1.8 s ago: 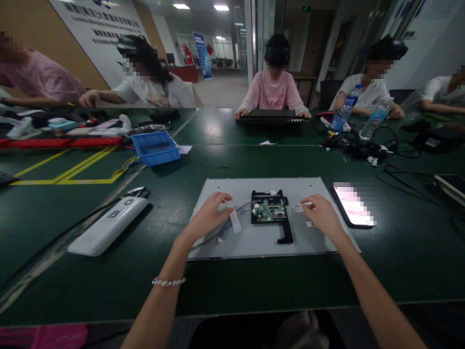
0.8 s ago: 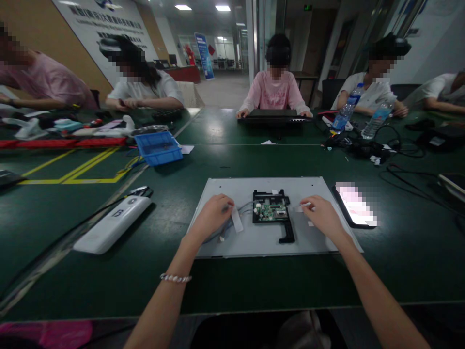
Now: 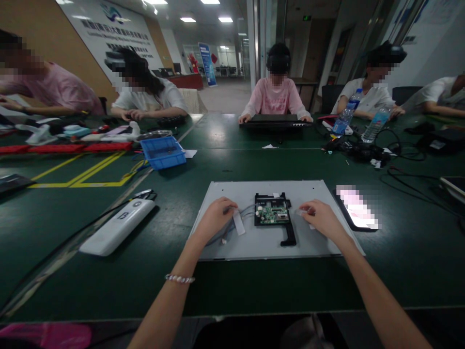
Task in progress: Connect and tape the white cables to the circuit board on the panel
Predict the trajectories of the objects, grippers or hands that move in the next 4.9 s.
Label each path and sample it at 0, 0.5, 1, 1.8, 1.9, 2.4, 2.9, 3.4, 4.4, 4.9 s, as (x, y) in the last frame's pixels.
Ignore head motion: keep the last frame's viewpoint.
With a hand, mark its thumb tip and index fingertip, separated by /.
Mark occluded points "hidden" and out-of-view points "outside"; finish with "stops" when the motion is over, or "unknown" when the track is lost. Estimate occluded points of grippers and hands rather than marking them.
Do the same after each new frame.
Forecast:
long white tape strip: (238, 222) (237, 218) (229, 217) (231, 215) (231, 215) (232, 215) (234, 212) (235, 211) (229, 215) (226, 217)
left hand: (233, 210)/(240, 209) (234, 210)/(238, 208) (228, 207)/(233, 207) (235, 211)/(238, 207) (235, 211)/(239, 208) (231, 209)/(238, 208) (233, 208)/(239, 207) (235, 208)/(241, 206) (267, 198)/(270, 195) (275, 189)/(275, 193)

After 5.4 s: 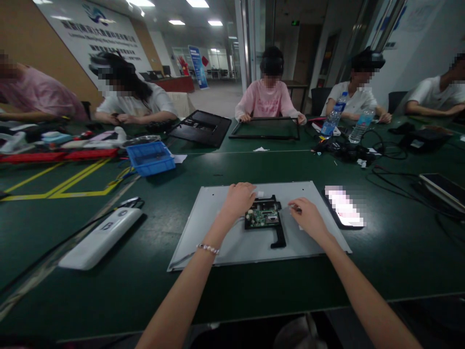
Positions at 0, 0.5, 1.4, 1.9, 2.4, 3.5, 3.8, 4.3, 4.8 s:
small white tape piece: (259, 193) (260, 195) (261, 195) (282, 199) (284, 198) (284, 198) (284, 198) (284, 198) (286, 192)
left hand: (256, 194)/(257, 190) (251, 229)/(251, 194) (250, 235)/(250, 195) unknown
right hand: (292, 210)/(287, 206) (290, 213)/(287, 207) (261, 195)/(263, 196) (288, 201)/(284, 200) (297, 208)/(291, 208) (293, 205)/(287, 199) (297, 212)/(290, 210) (289, 203)/(285, 198) (288, 197)/(284, 196)

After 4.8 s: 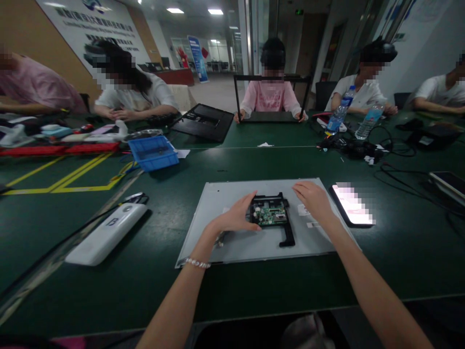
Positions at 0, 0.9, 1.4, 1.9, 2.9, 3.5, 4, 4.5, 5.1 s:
small white tape piece: (294, 188) (294, 192) (294, 195) (294, 196) (289, 191) (257, 194) stops
right hand: (296, 194)/(291, 192) (302, 202)/(299, 200) (298, 198)/(293, 198) (303, 204)/(298, 200) (291, 193)/(286, 193) (264, 197)/(258, 198) stops

